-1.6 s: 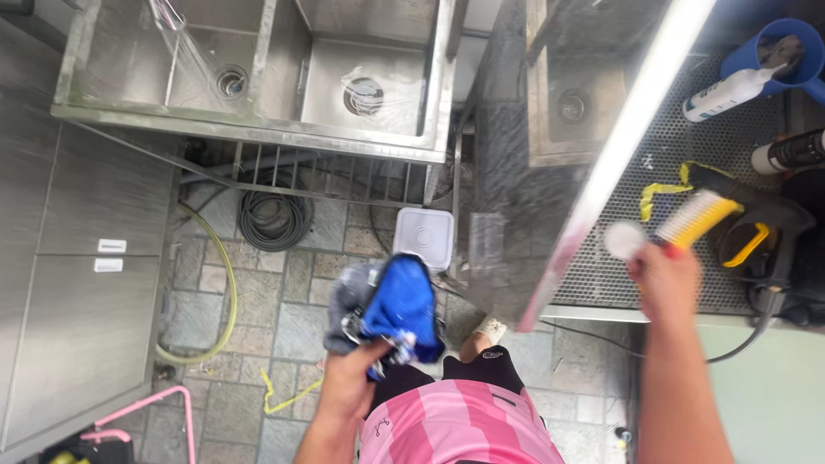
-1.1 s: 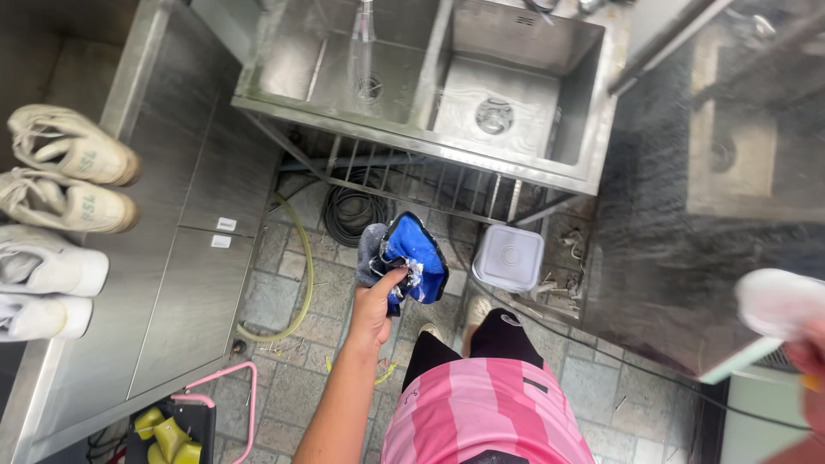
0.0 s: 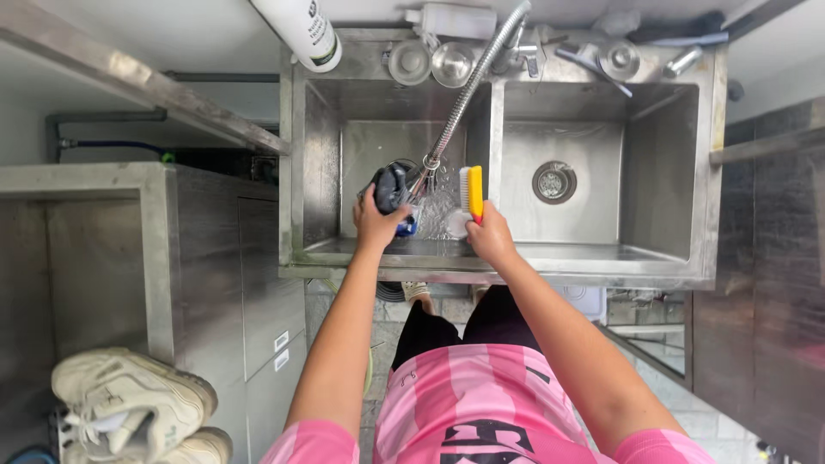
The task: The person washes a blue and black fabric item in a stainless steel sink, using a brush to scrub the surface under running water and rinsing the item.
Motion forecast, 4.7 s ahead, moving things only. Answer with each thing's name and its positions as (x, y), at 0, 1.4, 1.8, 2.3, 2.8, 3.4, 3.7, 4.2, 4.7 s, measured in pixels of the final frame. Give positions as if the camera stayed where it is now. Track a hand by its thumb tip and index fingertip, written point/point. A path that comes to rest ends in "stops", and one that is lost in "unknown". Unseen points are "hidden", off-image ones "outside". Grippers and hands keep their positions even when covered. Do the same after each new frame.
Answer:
blue and black fabric item: (392, 196) (410, 178) (410, 178) (410, 178) (410, 178) (364, 204) (359, 212) stops
yellow and red scrub brush: (473, 195) (446, 185) (453, 187) stops
small translucent plastic cup: (456, 224) (412, 215) (413, 212) (421, 206) (416, 213) (417, 208) (414, 212) stops
left hand: (405, 211)/(372, 190) (400, 209)/(406, 203) (401, 206)/(406, 204) (409, 207)/(409, 195) (376, 246)/(368, 235) (376, 239)/(367, 226) (392, 220)/(392, 207) (429, 228)/(414, 200) (425, 220)/(402, 197)
right hand: (470, 224)/(476, 221) (433, 202)/(440, 194) (430, 204)/(422, 197) (433, 206)/(427, 197) (429, 211)/(425, 200) (427, 212)/(423, 198) (429, 209)/(425, 199) (432, 213)/(424, 207) (438, 223)/(429, 220)

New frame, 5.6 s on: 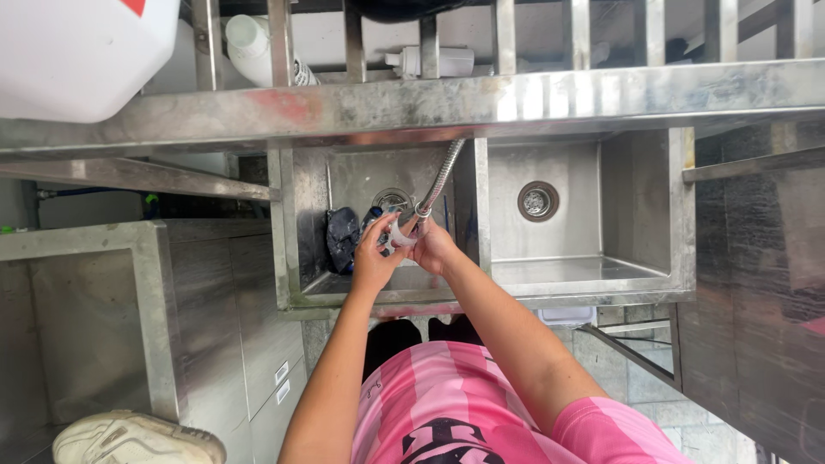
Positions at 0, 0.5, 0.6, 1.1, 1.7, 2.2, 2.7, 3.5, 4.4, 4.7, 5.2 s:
small translucent plastic cup: (404, 232) (412, 226) (413, 225) (419, 223) (424, 230) (427, 234) (422, 232) (421, 227) (414, 240) (403, 245) (399, 241)
left hand: (407, 251)/(393, 216) (412, 229)/(410, 201) (426, 230)/(418, 197) (429, 232)/(427, 199) (432, 229)/(427, 217) (436, 226)/(427, 223) (435, 222)/(433, 219) (431, 224)/(427, 215) (414, 222)/(421, 227) (399, 230)/(404, 224) (400, 239)/(393, 231)
right hand: (421, 211)/(402, 221) (421, 206)/(404, 211) (418, 208)/(409, 213) (430, 210)/(422, 215) (445, 218)/(432, 227) (444, 232)/(437, 226) (437, 228)/(436, 221) (431, 224)/(428, 219) (425, 227)/(436, 232) (423, 220)/(422, 216) (427, 219)/(423, 214)

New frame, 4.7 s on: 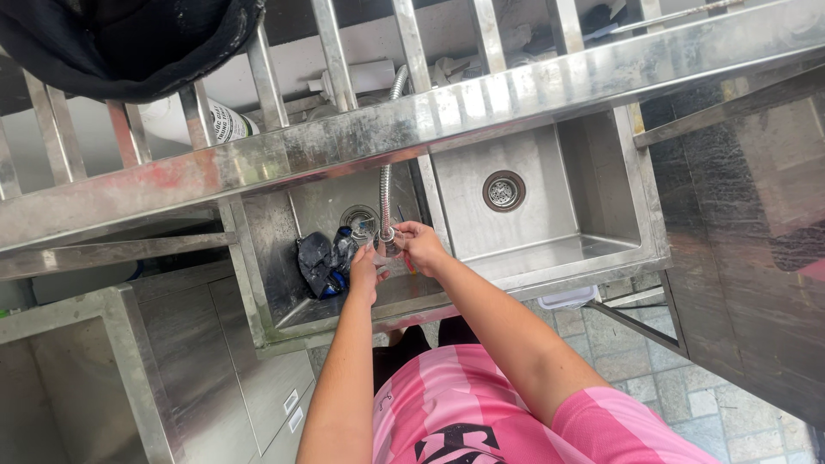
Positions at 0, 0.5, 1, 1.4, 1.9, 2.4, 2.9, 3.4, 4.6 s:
yellow and red scrub brush: (404, 254) (411, 231) stops
flexible metal faucet hose: (385, 178) (385, 178) (385, 178) (385, 178) (385, 178) (385, 178) (488, 122) hidden (489, 109)
slim lavender-white brush: hidden hidden (491, 80) (548, 92) hidden hidden hidden hidden (525, 202)
left hand: (373, 249)/(378, 242) (378, 257)/(370, 250) (388, 238)/(393, 237) (390, 241)/(394, 241) (363, 252)/(365, 246) (490, 219)/(481, 203) (486, 243)/(478, 226) (489, 224)/(485, 204) (466, 217)/(433, 184)
right hand: (392, 236)/(391, 232) (394, 235)/(390, 230) (495, 107)/(497, 81) (503, 89)/(508, 74) (498, 172)/(500, 167) (526, 176)/(527, 172) (541, 184)/(541, 179) (536, 190)/(535, 183) (536, 208)/(526, 200)

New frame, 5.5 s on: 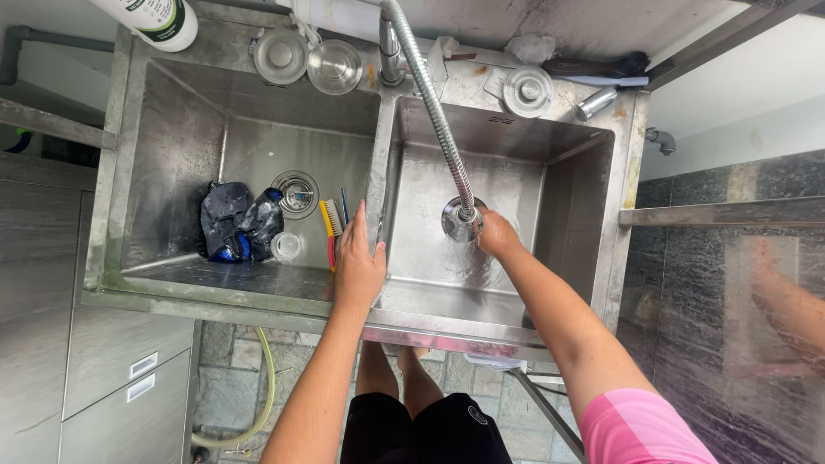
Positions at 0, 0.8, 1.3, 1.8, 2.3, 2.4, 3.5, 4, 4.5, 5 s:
flexible metal faucet hose: (432, 103) (432, 103) (414, 111) (423, 98) stops
slim lavender-white brush: (477, 227) (473, 240) (470, 242) (458, 226) (482, 194) (490, 194) (459, 199) (499, 195) (488, 188) (486, 182)
left hand: (383, 240)/(359, 194) (431, 241)/(411, 195) (438, 231)/(444, 200) (397, 222)/(378, 178) (399, 218)/(382, 175) (398, 217)/(381, 175) stops
right hand: (475, 228)/(471, 219) (481, 247)/(471, 241) (481, 250)/(469, 238) (476, 233)/(461, 219) (490, 212)/(484, 191) (498, 210)/(495, 191) (470, 203)/(465, 204) (507, 208)/(502, 198) (499, 198)/(495, 194) (496, 189)/(493, 191)

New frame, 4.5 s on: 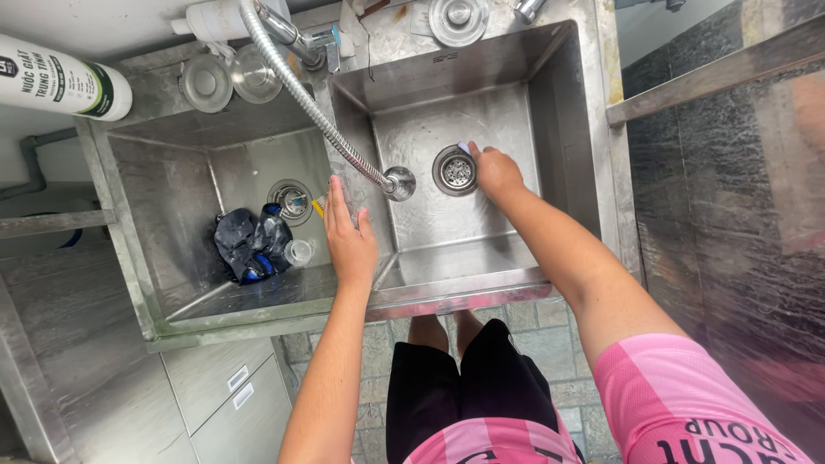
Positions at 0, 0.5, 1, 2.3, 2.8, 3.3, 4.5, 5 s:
slim lavender-white brush: (465, 150) (461, 144) (465, 149) (444, 186) (481, 160) (473, 188) (450, 189) (443, 187)
right hand: (478, 156)/(476, 152) (472, 148)/(473, 150) (475, 157)/(469, 147) (450, 183)/(456, 188) (495, 165)/(488, 157) (484, 182)/(488, 187) (469, 188)/(455, 187) (462, 186)/(449, 184)

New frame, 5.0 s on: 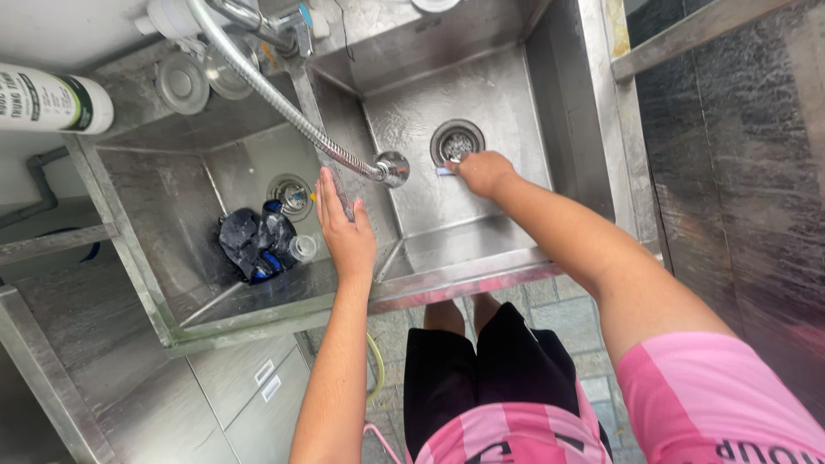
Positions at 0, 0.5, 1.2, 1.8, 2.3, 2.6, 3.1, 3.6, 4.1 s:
slim lavender-white brush: (445, 171) (437, 157) (436, 159) (436, 146) (440, 139) (434, 144) (450, 160) (449, 123) (444, 125)
right hand: (464, 168)/(450, 167) (457, 160)/(438, 153) (460, 153)/(437, 145) (462, 145)/(441, 132) (466, 152)/(444, 133) (466, 155)/(441, 140) (473, 160)/(452, 153) (469, 127)/(454, 118) (469, 130)/(452, 117)

